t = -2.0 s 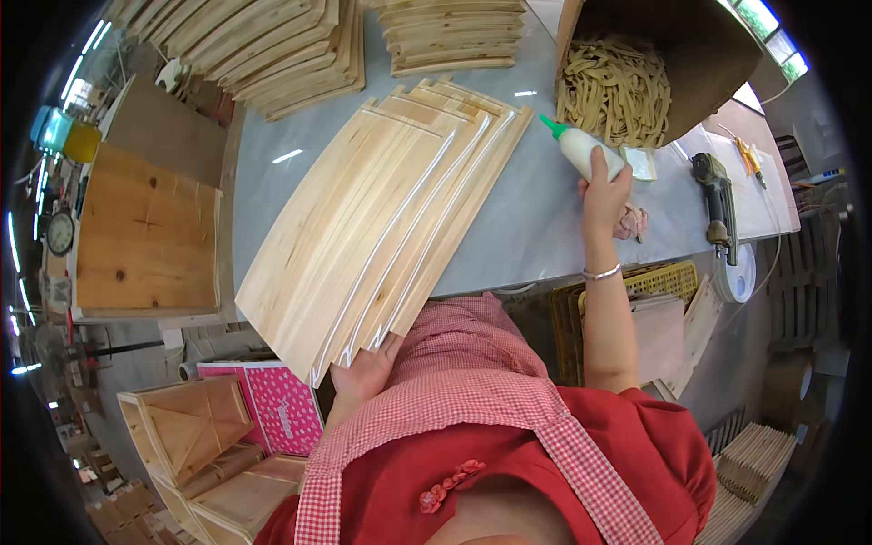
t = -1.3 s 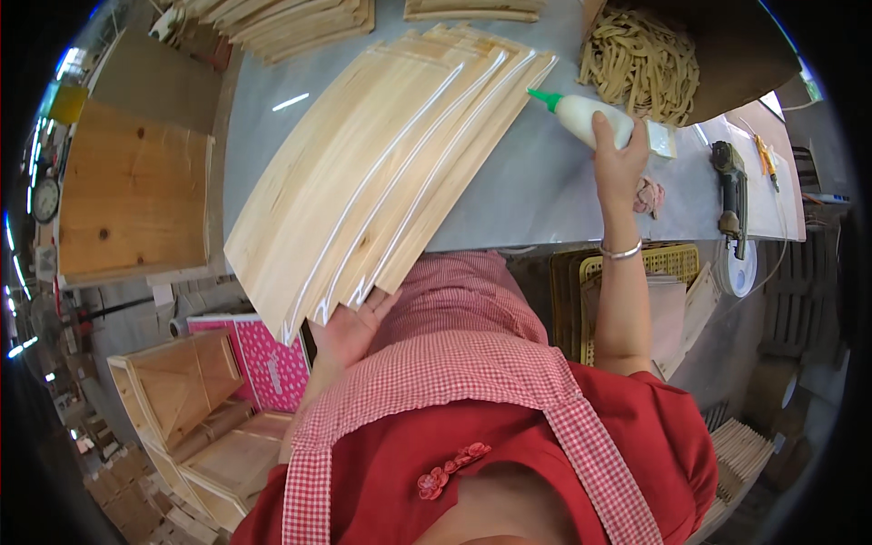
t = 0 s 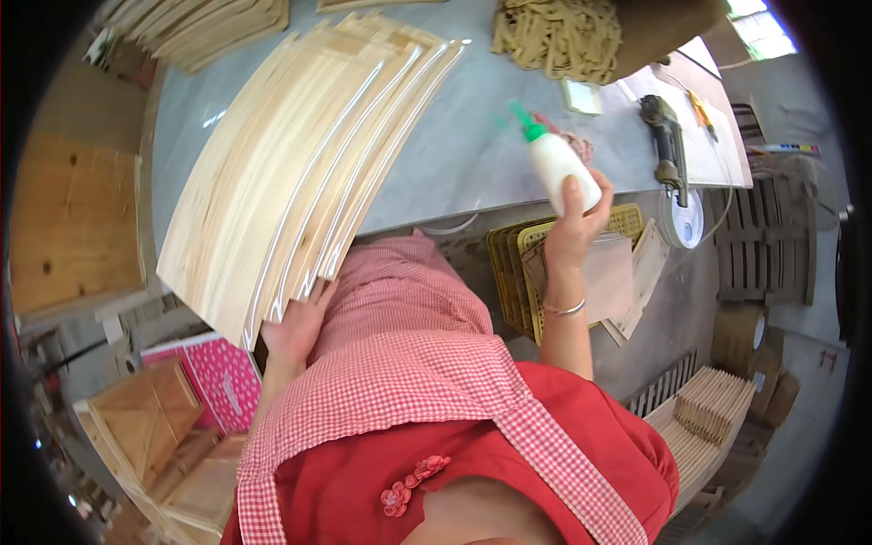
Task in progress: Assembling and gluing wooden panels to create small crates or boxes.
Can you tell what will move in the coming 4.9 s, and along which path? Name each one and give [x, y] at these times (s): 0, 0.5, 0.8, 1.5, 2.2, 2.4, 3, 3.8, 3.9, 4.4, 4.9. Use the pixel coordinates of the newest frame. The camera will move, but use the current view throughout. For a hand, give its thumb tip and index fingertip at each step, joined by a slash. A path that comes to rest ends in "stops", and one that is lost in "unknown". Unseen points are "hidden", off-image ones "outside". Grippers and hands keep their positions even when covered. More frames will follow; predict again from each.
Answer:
white glue bottle with green nozzle: [560, 166] [609, 128] [610, 93] [613, 151] stops
pale tapered wooden panel: [266, 177] [274, 186] [237, 203] [94, 187] [61, 254] [84, 223] [134, 185] [135, 265] [138, 271] [121, 276] [156, 238]
pale tapered wooden panel: [334, 163] [318, 190] [305, 214] [346, 119] hidden hidden hidden hidden hidden hidden hidden
tapered wooden panel with dark knots: [358, 161] [349, 178] [342, 192] [313, 180] [281, 168] [281, 168] [281, 168] [316, 160] [333, 171] [214, 195] [142, 181]
pale tapered wooden panel: [381, 157] [369, 172] [358, 184] [363, 180] [368, 175] [368, 175] [368, 175] [406, 158] [427, 171] [361, 158] [366, 147]
left hand: [257, 285]/[297, 257] [264, 297]/[275, 271] [185, 276]/[206, 241] [97, 298]/[111, 229] [108, 374]/[97, 311] [123, 352]/[121, 290] [155, 329]/[155, 273] [146, 376]/[146, 328] [150, 381]/[151, 334] [149, 405]/[145, 350] [177, 375]/[173, 328]
right hand: [574, 178]/[585, 171] [614, 151]/[621, 147] [597, 116]/[609, 110] [258, 266]/[239, 236] unknown

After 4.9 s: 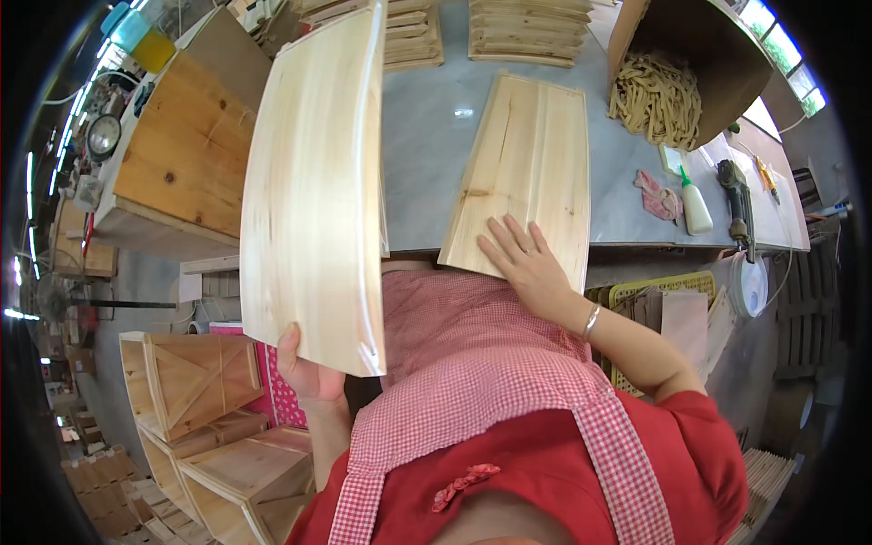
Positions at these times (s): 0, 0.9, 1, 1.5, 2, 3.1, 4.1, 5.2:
pale tapered wooden panel: [313, 198] [380, 150] [389, 149] [425, 142] [422, 152] [396, 145] [414, 146] [435, 140]
small square plywood piece: [684, 324] [684, 324] [684, 324] [684, 324] [684, 324] [679, 319] [504, 53] [497, 48]
left hand: [290, 329]/[295, 288] [400, 242]/[378, 225] [405, 239]/[386, 224] [438, 248]/[429, 235] [431, 258]/[428, 251] [426, 242]/[404, 220] [436, 258]/[424, 239] [454, 269]/[438, 251]
right hand: [512, 274]/[487, 233] [515, 266]/[479, 241] [514, 267]/[479, 241] [511, 272]/[480, 243] [517, 275]/[492, 245] [693, 352]/[702, 340] [538, 45]/[535, 42] [500, 35]/[513, 29]

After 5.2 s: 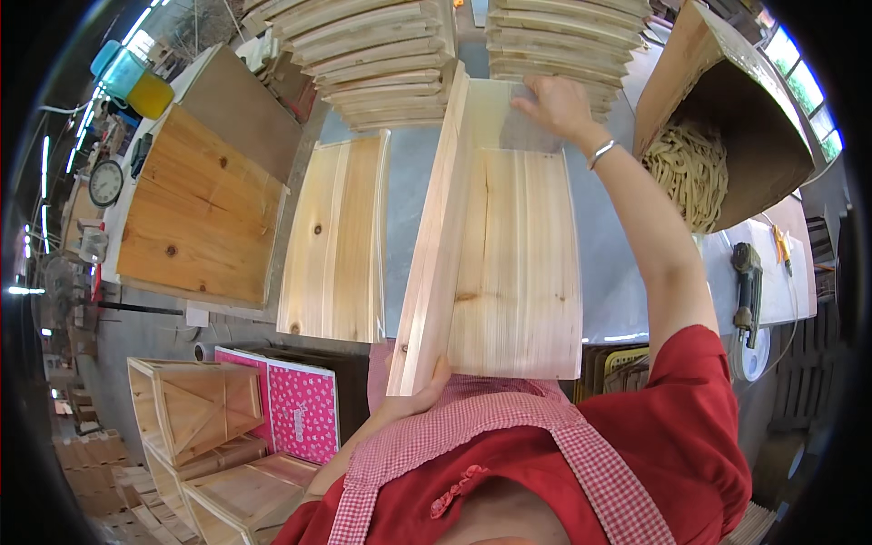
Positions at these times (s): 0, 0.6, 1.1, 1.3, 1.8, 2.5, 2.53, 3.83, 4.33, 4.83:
pale tapered wooden panel: [436, 232] [420, 269] [420, 269] [420, 269] [420, 269] [420, 269] [420, 269] [444, 247] [447, 254] [455, 252]
pale tapered wooden panel: hidden hidden hidden hidden hidden [714, 253] [696, 255] [611, 247] stops
small square plywood piece: [512, 117] [509, 127] [533, 123] [505, 126] [505, 126] [505, 126] [505, 126] [525, 115] [520, 112] [529, 115]
left hand: [444, 363]/[432, 341] [279, 529]/[264, 530] unknown
right hand: [517, 102]/[532, 94] [540, 108]/[544, 78] [568, 68]/[574, 48] unknown

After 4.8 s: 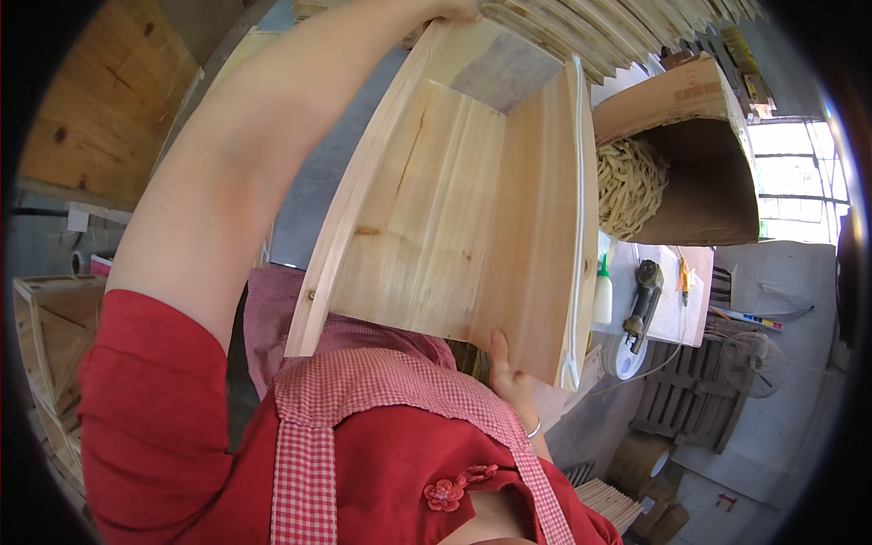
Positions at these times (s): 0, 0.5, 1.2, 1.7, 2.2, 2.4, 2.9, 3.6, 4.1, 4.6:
pale tapered wooden panel: [361, 177] [356, 175] [373, 186] [355, 207] [355, 207] [355, 207] [353, 212] [349, 220] [345, 228] [314, 306]
pale tapered wooden panel: [545, 225] [539, 232] [537, 236] [537, 235] [487, 423] stops
tapered wooden panel with dark knots: [245, 54] [245, 54] [245, 54] [245, 54] [213, 107] [193, 79] [545, 68] [531, 160] [507, 175] [487, 209]
left hand: [459, 16]/[446, 11] outside/[436, 9] [429, 43]/[431, 62] [194, 246]/[204, 248] [158, 171]/[163, 152] [154, 210]/[145, 174] [426, 452]/[445, 449] [337, 342]/[309, 252] [332, 320]/[327, 261] [307, 314]/[308, 264]
right hand: [495, 334]/[503, 326] [550, 325]/[543, 313] [602, 176]/[563, 177] [628, 275]/[598, 255] [676, 321]/[658, 285] [671, 353]/[680, 322] [512, 512]/[533, 512] [557, 350]/[549, 319] [531, 334]/[518, 305] [492, 324]/[499, 306]

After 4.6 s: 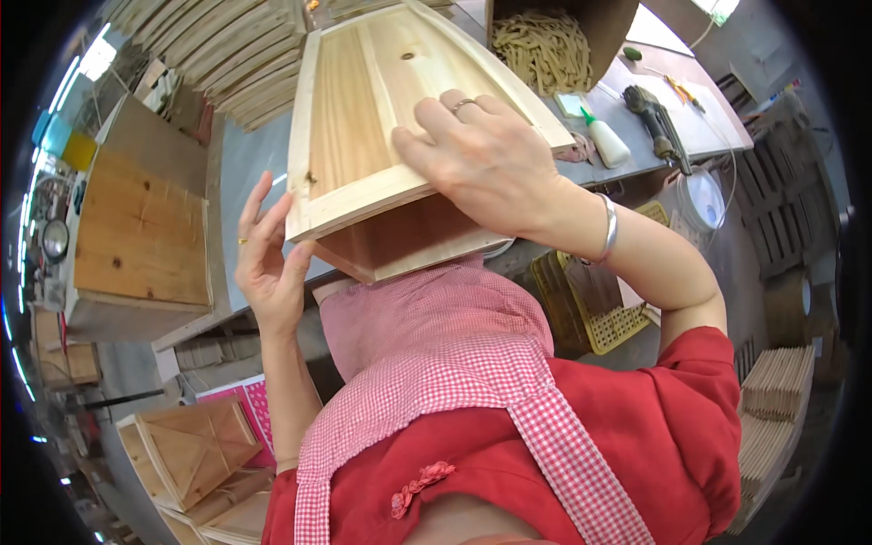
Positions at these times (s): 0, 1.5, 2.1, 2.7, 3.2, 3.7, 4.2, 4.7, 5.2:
wide tan rubber band: hidden hidden [533, 47] outside outside [366, 166] [408, 160] [418, 153] [412, 160]
left hand: [314, 238]/[291, 194] [289, 108]/[283, 100] [315, 107]/[297, 86] [310, 111]/[295, 89] [305, 93]/[275, 64] [285, 260]/[247, 264] [332, 311]/[327, 294] [361, 303]/[349, 275] [473, 232]/[488, 211]
right hand: [436, 156]/[422, 136] [501, 50]/[482, 35] [527, 69]/[529, 60] outside outside [437, 103]/[472, 85] [567, 212]/[573, 217] [538, 183]/[527, 158] [544, 171]/[526, 157]

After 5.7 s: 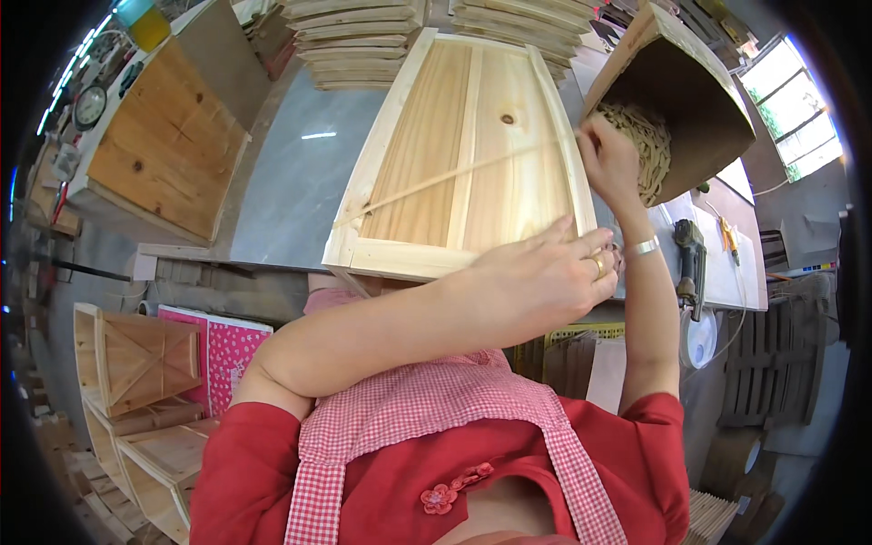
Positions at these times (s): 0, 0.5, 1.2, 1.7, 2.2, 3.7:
pale tapered wooden panel: [354, 282] [354, 282] [338, 210] [331, 199] [355, 268] hidden
tapered wooden panel with dark knots: [463, 157] [430, 160] [474, 179] [449, 124] [482, 170] [452, 177]
wide tan rubber band: [456, 172] [429, 141] [431, 112] [478, 110] stops
left hand: [578, 295]/[603, 273] [502, 334]/[541, 296] [371, 271]/[329, 206] [371, 268]/[321, 200] [361, 259]/[317, 202] [331, 343]/[358, 330]
right hand: [584, 133]/[590, 137] [595, 151]/[598, 150] [419, 106]/[422, 93] [353, 331]/[314, 223] [491, 252]/[403, 95] [593, 168]/[602, 166]

